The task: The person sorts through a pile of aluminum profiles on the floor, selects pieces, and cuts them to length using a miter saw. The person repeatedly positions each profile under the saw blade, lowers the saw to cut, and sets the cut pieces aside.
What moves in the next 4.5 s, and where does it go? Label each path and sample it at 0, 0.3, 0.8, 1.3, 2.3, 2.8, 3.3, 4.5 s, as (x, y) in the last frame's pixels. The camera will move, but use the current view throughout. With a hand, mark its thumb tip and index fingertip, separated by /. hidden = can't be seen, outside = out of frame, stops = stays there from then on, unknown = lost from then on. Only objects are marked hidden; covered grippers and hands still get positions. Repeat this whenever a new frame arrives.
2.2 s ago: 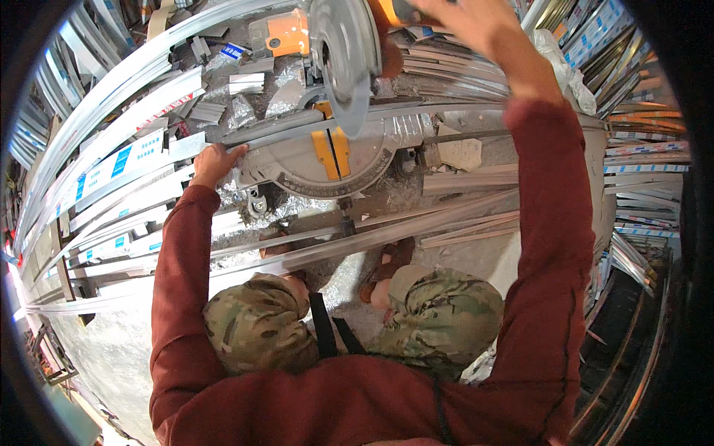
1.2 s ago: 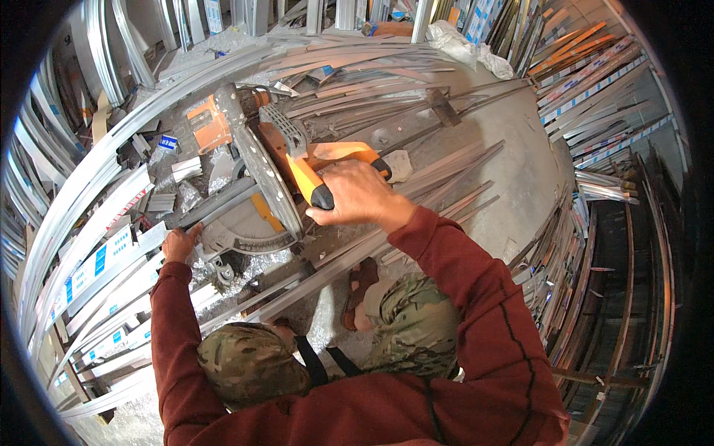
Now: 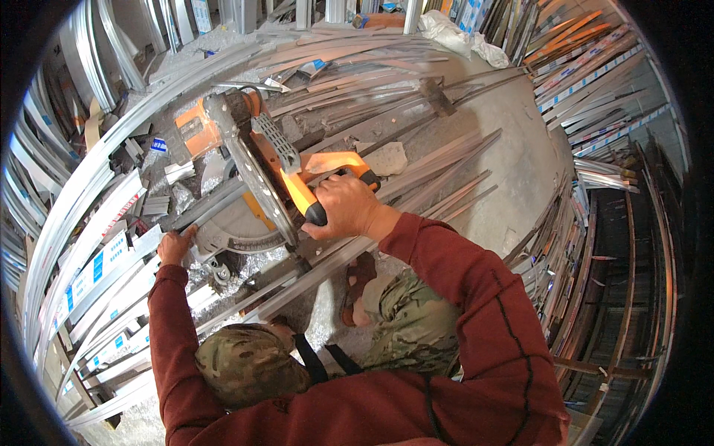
miter saw head with orange handle: (268, 165) (251, 145) (230, 106) (230, 106) (230, 106) (230, 106) (230, 106) (266, 154)
long aluminum profile: (190, 221) (184, 227) (167, 251) (174, 259) (201, 258) (174, 243) (184, 232) (191, 220)
short aluminum strip: hidden (351, 125) (340, 142) (402, 237) hidden hidden hidden hidden
left hand: (195, 227)/(178, 240) (191, 232)/(174, 244) (169, 256)/(155, 257) (168, 264)/(154, 269) (192, 268)/(182, 275) (160, 260)/(148, 269) (185, 237)/(169, 251) (194, 225)/(179, 239)
right hand: (307, 229)/(325, 202) (299, 170)/(316, 151) (346, 146)/(343, 136) (418, 229)/(420, 222) (380, 162)/(380, 159) (370, 132)/(373, 114) (358, 34)/(370, 14) (303, 206)/(324, 183)

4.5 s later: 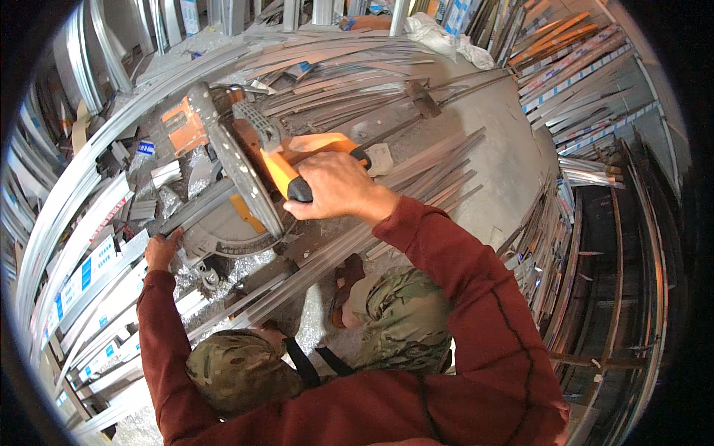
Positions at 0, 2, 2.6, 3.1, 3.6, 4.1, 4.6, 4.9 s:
miter saw head with orange handle: (254, 154) (221, 101) (221, 101) (221, 101) (221, 101) (221, 101) (221, 101) (224, 109)
long aluminum profile: (178, 223) (162, 243) (165, 266) (230, 273) (187, 287) (160, 260) (171, 237) (175, 231)
short aluminum strip: hidden (322, 135) (401, 229) hidden hidden hidden hidden hidden
left hand: (181, 228)/(166, 243) (168, 246)/(153, 251) (165, 269)/(153, 272) (238, 270)/(228, 269) (184, 291)/(171, 298) (153, 266)/(145, 278) (170, 242)/(159, 250) (178, 235)/(164, 244)
right hand: (292, 206)/(313, 183) (328, 136)/(327, 124) (406, 228)/(405, 222) (315, 231)/(301, 209) (398, 168)/(397, 164) (367, 134)/(368, 119) (403, 68)/(411, 57) (267, 8)/(281, 3)

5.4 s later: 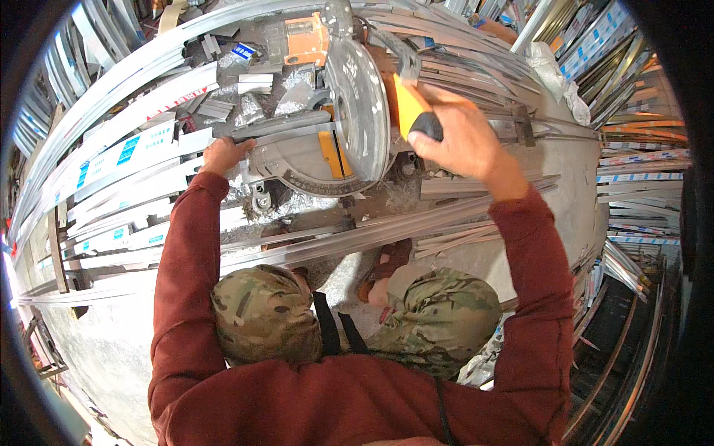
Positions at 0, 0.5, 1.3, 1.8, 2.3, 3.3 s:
miter saw head with orange handle: (370, 98) (369, 102) (366, 107) (364, 106) (367, 41) (367, 41)
long aluminum profile: (245, 137) (248, 135) (242, 135) (246, 137) (242, 151) (285, 196)
short aluminum strip: hidden hidden hidden hidden (434, 117) (445, 210)
left hand: (253, 143)/(230, 153) (249, 143)/(227, 149) (247, 142)/(225, 150) (247, 142)/(227, 149) (244, 151)/(225, 157) (290, 196)/(274, 199)
right hand: (406, 132)/(419, 115) (393, 172)/(416, 159) (386, 185)/(410, 170) (385, 190)/(411, 172) (461, 99)/(463, 85) (448, 210)/(450, 189)

